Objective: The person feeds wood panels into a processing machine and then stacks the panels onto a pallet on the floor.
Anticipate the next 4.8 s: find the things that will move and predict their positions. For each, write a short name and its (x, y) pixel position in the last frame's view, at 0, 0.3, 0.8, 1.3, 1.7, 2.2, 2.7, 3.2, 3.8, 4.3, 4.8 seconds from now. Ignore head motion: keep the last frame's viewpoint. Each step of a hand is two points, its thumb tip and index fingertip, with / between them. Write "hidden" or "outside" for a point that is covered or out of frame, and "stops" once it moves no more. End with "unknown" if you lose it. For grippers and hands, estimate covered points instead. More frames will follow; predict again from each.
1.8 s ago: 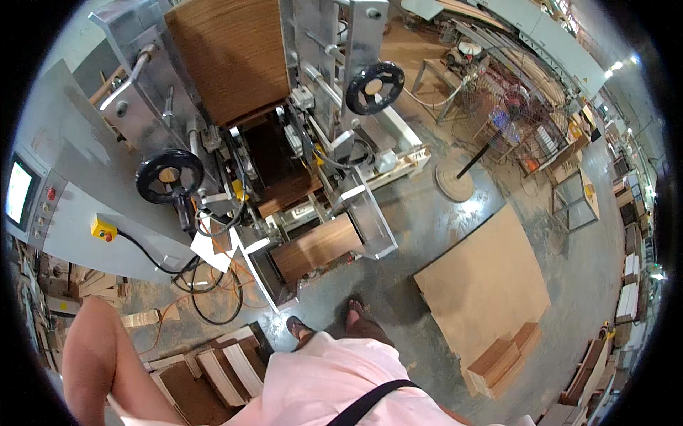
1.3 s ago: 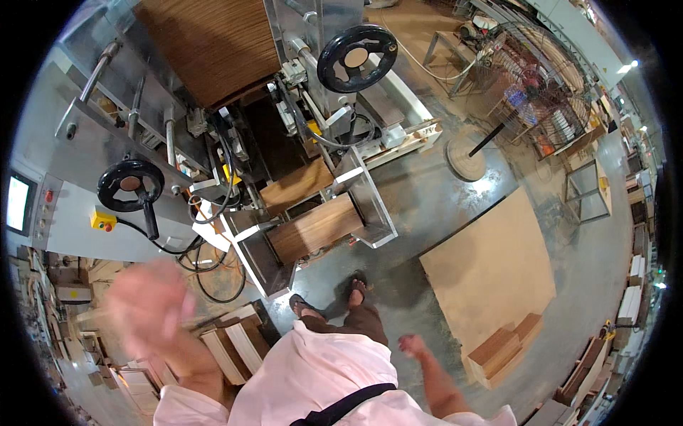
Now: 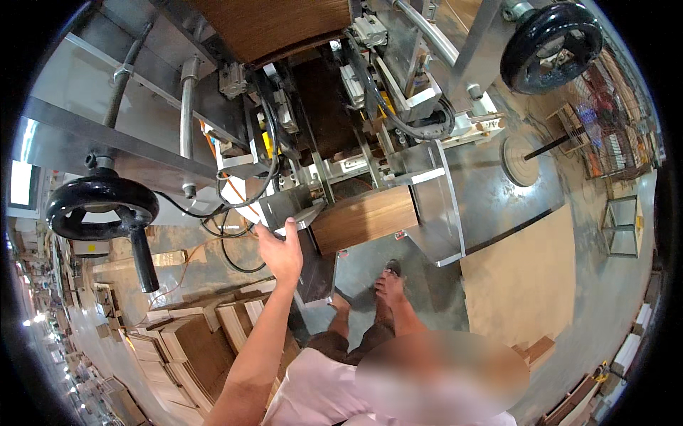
stack of wood-grain panels: (364, 218) (364, 218) (368, 222) (367, 207) (393, 229) (419, 292) (487, 402) outside outside (566, 402) (567, 400)
left hand: (288, 220)/(272, 223) (284, 223)/(267, 223) (286, 226)/(269, 222) (365, 259)/(349, 223) (370, 244)/(355, 210) (375, 283)/(364, 214) (447, 374)/(476, 321) outside/(520, 418) (518, 419)/(546, 413) (551, 408)/(564, 407) (565, 413)/(569, 413)
right hand: (384, 272)/(379, 275) (384, 261)/(376, 264) (395, 233)/(382, 217) unknown

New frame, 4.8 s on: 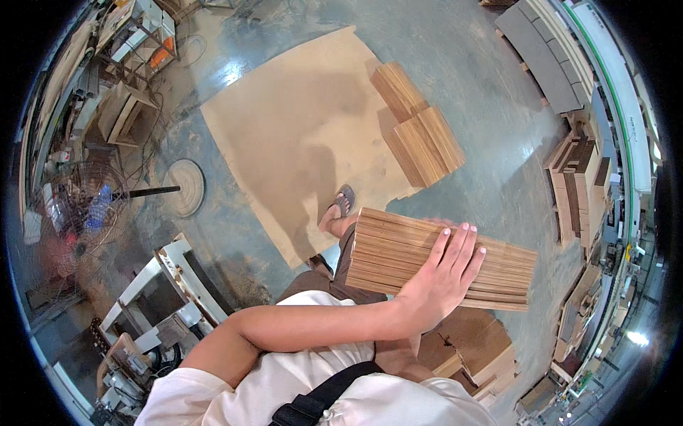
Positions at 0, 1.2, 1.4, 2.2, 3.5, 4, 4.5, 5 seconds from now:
stack of wood-grain panels: (440, 261) (402, 153) (390, 115) (395, 74) (391, 96) stops
right hand: (414, 287)/(395, 269) (428, 154)/(410, 133) (424, 123)/(410, 106) (421, 90)/(417, 83) (400, 108)/(393, 112) unknown

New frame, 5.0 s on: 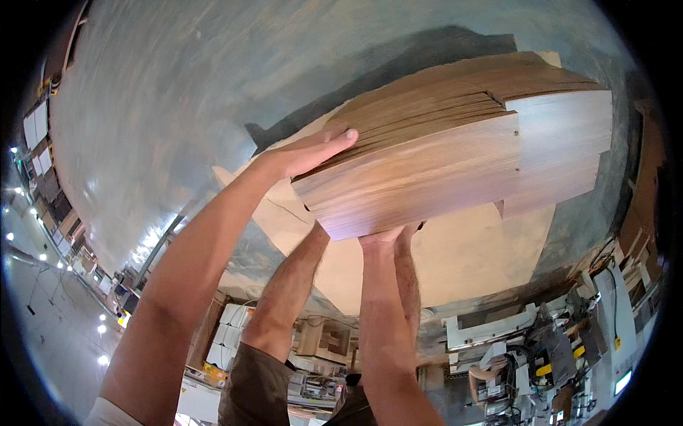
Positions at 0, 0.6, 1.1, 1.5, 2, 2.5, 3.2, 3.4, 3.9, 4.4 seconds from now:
stack of wood-grain panels: (411, 174) (410, 171) (405, 168) (405, 153) stops
small stack of wood-grain panels: hidden hidden (438, 184) (446, 230) (537, 186) (548, 177) (544, 177) (551, 182) (549, 180) (557, 185)
left hand: (360, 133)/(342, 128) (363, 128)/(347, 127) (446, 212)/(444, 141) (452, 202)/(442, 144) (550, 110)/(532, 63) (548, 109)/(534, 75) (502, 206)/(477, 189) (515, 188)/(493, 176) (510, 193)/(490, 181) (311, 204)/(295, 191)
right hand: (422, 193)/(390, 171) (438, 202)/(405, 173) (451, 217)/(431, 190) (483, 252)/(459, 231) (569, 209)/(545, 202) (571, 193)/(554, 182) (594, 152)/(593, 148) (594, 152)/(590, 153) (595, 150)/(595, 153) (494, 215)/(479, 205)

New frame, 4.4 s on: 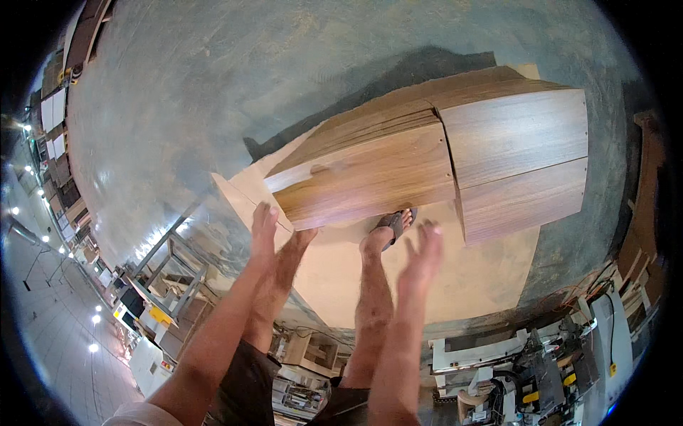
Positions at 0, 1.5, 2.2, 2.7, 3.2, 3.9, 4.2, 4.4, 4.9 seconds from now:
left hand: (280, 210)/(272, 200) (286, 160)/(282, 149) (331, 173)/(323, 148) (443, 147)/(428, 118) (439, 139)/(419, 123) (432, 103)/(406, 79) (246, 142)/(228, 134) (271, 185)/(283, 183) (283, 184)/(293, 184)
right hand: (447, 229)/(438, 220) (389, 207)/(378, 189) (380, 207)/(371, 189) (454, 179)/(438, 165) (450, 173)/(427, 167) (447, 194)/(438, 190) (561, 182)/(574, 184) (579, 136)/(592, 137) (570, 135)/(573, 141)

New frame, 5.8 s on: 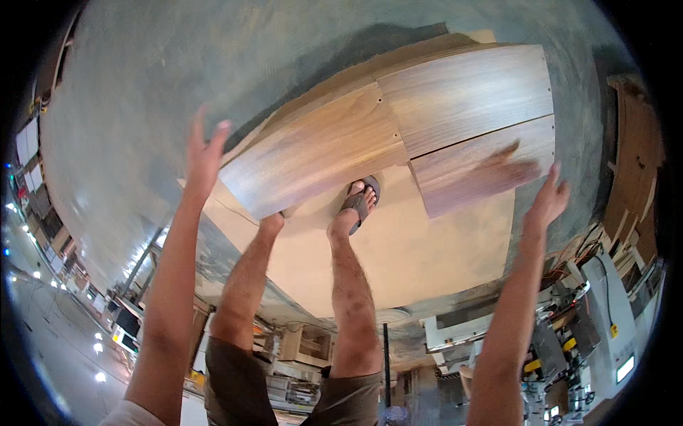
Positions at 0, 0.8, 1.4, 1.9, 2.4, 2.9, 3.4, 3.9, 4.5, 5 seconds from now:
left hand: (226, 121)/(204, 112) (418, 87)/(391, 66) (198, 149)/(200, 145) (130, 268)/(134, 260) (397, 419)/(413, 376) (416, 351)/(397, 326) (572, 289)/(565, 265) (637, 225)/(630, 202) (648, 160)/(644, 159) unknown
right hand: (553, 159)/(563, 173) (470, 176)/(459, 173) (395, 321)/(406, 312) (264, 393)/(269, 391) (335, 380)/(334, 372) (397, 376)/(393, 364) (478, 381)/(473, 373) (532, 346)/(522, 337) (618, 269)/(611, 264) (613, 243)/(610, 242)

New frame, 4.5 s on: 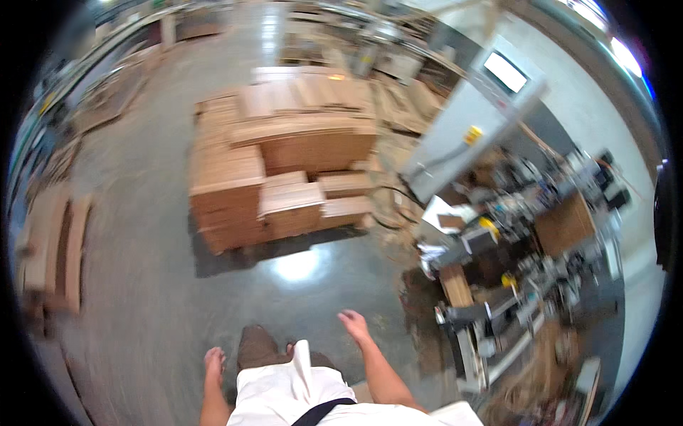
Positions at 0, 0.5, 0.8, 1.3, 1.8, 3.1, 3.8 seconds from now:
bundle of laminated chipboard panels: (227, 179) (227, 179) (227, 179) (227, 179) (214, 187) (184, 171) (211, 107)
left hand: (217, 349)/(219, 352) (191, 292)/(194, 300) (179, 240)/(180, 243) (184, 233)/(185, 242) (178, 222)/(179, 233) (173, 193)/(182, 197) (201, 127)/(186, 117)
right hand: (337, 315)/(341, 312) (315, 328)/(314, 333) (305, 282)/(306, 286) (260, 190)/(271, 194) (245, 193)/(254, 198) (220, 180)/(233, 185) (257, 142)/(243, 147)

